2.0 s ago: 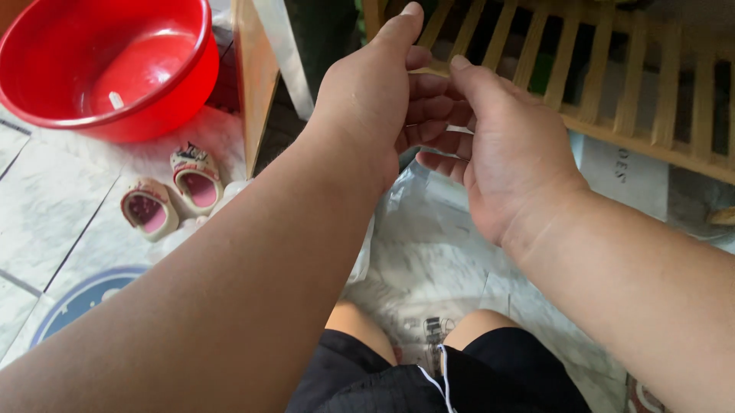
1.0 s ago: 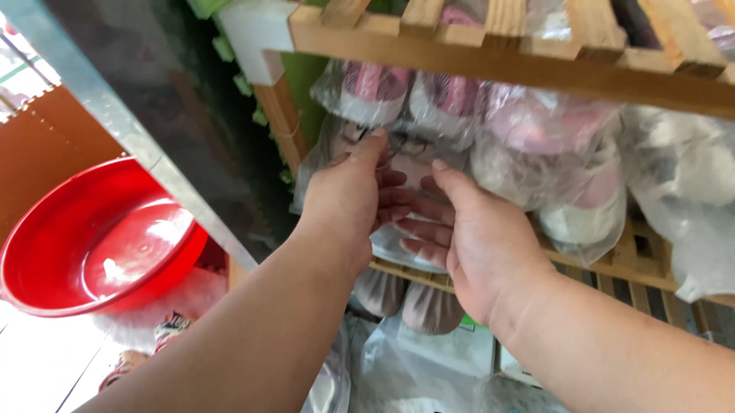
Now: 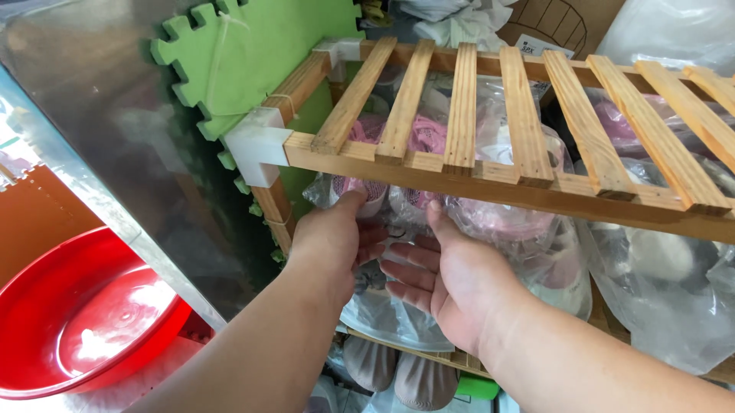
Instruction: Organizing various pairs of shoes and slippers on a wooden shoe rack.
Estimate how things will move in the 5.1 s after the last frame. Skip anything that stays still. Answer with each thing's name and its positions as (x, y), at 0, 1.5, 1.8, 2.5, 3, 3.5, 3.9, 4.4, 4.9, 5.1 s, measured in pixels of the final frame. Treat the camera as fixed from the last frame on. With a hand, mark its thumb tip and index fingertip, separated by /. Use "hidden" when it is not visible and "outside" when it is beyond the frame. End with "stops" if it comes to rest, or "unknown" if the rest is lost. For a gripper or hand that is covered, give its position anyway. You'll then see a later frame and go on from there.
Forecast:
pink mesh sneakers in plastic wrap: (390, 166) (343, 293) (310, 384) outside outside outside outside stops
left hand: (360, 191)/(367, 208) (302, 344)/(313, 345) outside outside outside outside outside (345, 381)/(354, 388) (385, 335)/(393, 338) (408, 288)/(415, 292)
right hand: (436, 196)/(411, 238) (396, 359)/(360, 363) outside outside outside outside outside (372, 411)/outside (421, 370)/(398, 375) (465, 325)/(441, 334)

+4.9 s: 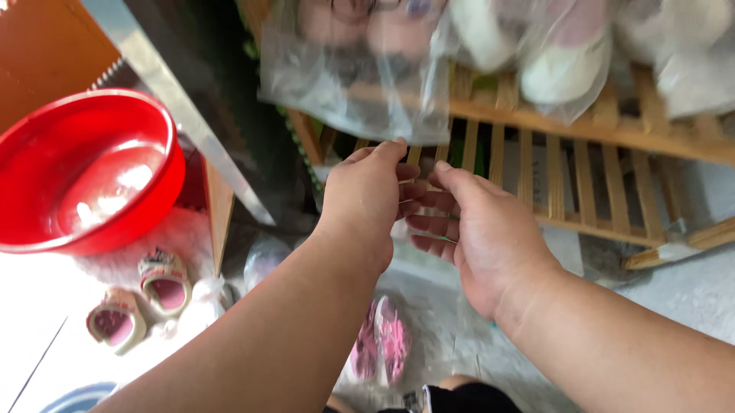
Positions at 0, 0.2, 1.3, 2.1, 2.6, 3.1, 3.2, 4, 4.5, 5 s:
pink cartoon slippers in clear bag: outside outside outside outside (456, 73) (423, 174) (415, 190) (359, 287) (346, 294) (376, 347)
left hand: (399, 142)/(405, 151) (426, 71)/(428, 89) outside/(539, 8) (512, 34)/(512, 27) (411, 175)/(421, 162) (390, 260)/(404, 246) (385, 272)/(399, 257) (346, 330)/(352, 326) (321, 337)/(311, 325) (329, 303)/(325, 287)
right hand: (444, 162)/(418, 177) (498, 94)/(466, 118) outside/(555, 66) (612, 10)/(539, 32) (505, 133)/(454, 154) (453, 231)/(417, 241) (438, 244)/(410, 261) (383, 326)/(382, 329) (366, 322)/(368, 319) (371, 309)/(368, 307)

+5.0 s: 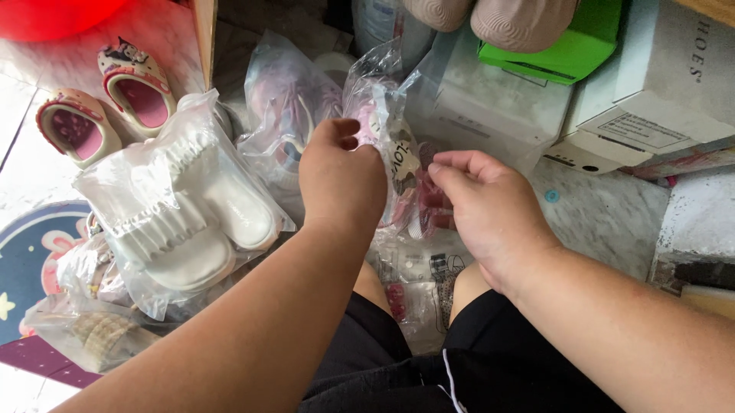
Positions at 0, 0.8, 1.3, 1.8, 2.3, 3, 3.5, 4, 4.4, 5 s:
left hand: (361, 150)/(353, 125) outside unknown
right hand: (436, 169)/(425, 165) outside unknown

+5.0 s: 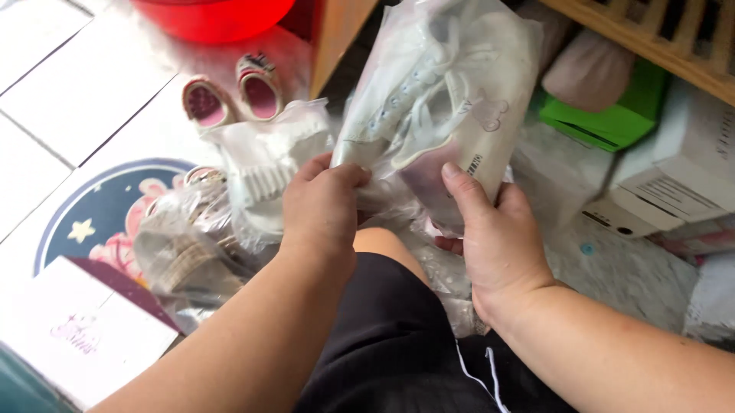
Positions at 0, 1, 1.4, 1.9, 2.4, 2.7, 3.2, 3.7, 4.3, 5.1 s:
white sneakers with pink heel in bag: (436, 109) (192, 179) (196, 174) (183, 170) stops
left hand: (360, 171)/(356, 151) (196, 238)/(206, 238) (180, 216)/(210, 229) (263, 151)/(288, 166) (386, 138)/(398, 150) (501, 149)/(500, 162) outside outside outside outside
right hand: (454, 168)/(452, 174) (231, 206)/(254, 187) (225, 194)/(248, 179) (283, 158)/(293, 158) (400, 171)/(393, 170) (518, 196)/(505, 188) outside outside outside outside

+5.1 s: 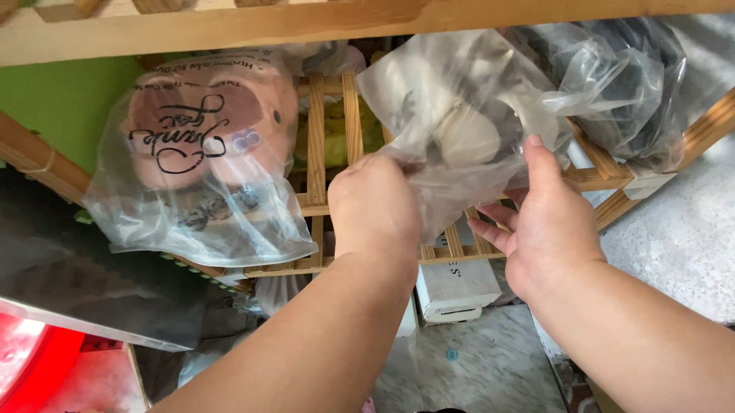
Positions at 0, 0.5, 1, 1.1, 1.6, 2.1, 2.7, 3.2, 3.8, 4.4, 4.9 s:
cream heeled shoes in clear bag: (459, 120) (454, 109) (445, 120) (444, 122) (445, 147) (439, 198) (404, 294) (487, 356) (551, 371) (526, 398) (526, 398)
left hand: (390, 171)/(409, 168) (366, 109)/(393, 117) (399, 123)/(363, 133) (401, 130)/(365, 137) (392, 162)/(378, 160) (372, 248)/(362, 214) (336, 357)/(334, 314) (437, 378)/(435, 345) (515, 391)/(516, 375) (543, 388)/(542, 378) (544, 359)/(524, 336)
right hand: (532, 141)/(510, 162) (501, 153)/(498, 152) (530, 110)/(510, 139) (525, 105)/(530, 130) (513, 148)/(503, 154) (510, 200)/(505, 189) (471, 311)/(467, 295) (546, 363)/(532, 354) (606, 374)/(602, 379) (584, 366)/(601, 353) (572, 356)/(585, 341)

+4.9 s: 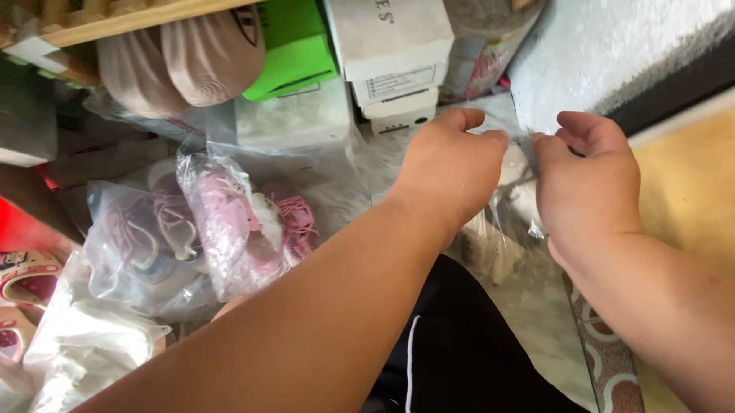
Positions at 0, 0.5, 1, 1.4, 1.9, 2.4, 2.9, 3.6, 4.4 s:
black shoes in clear bag: hidden hidden hidden hidden hidden hidden hidden outside (663, 164)
left hand: (498, 135)/(476, 117) (472, 30)/(465, 17) outside unknown
right hand: (539, 137)/(561, 118) (521, 36)/(542, 1) outside outside outside unknown

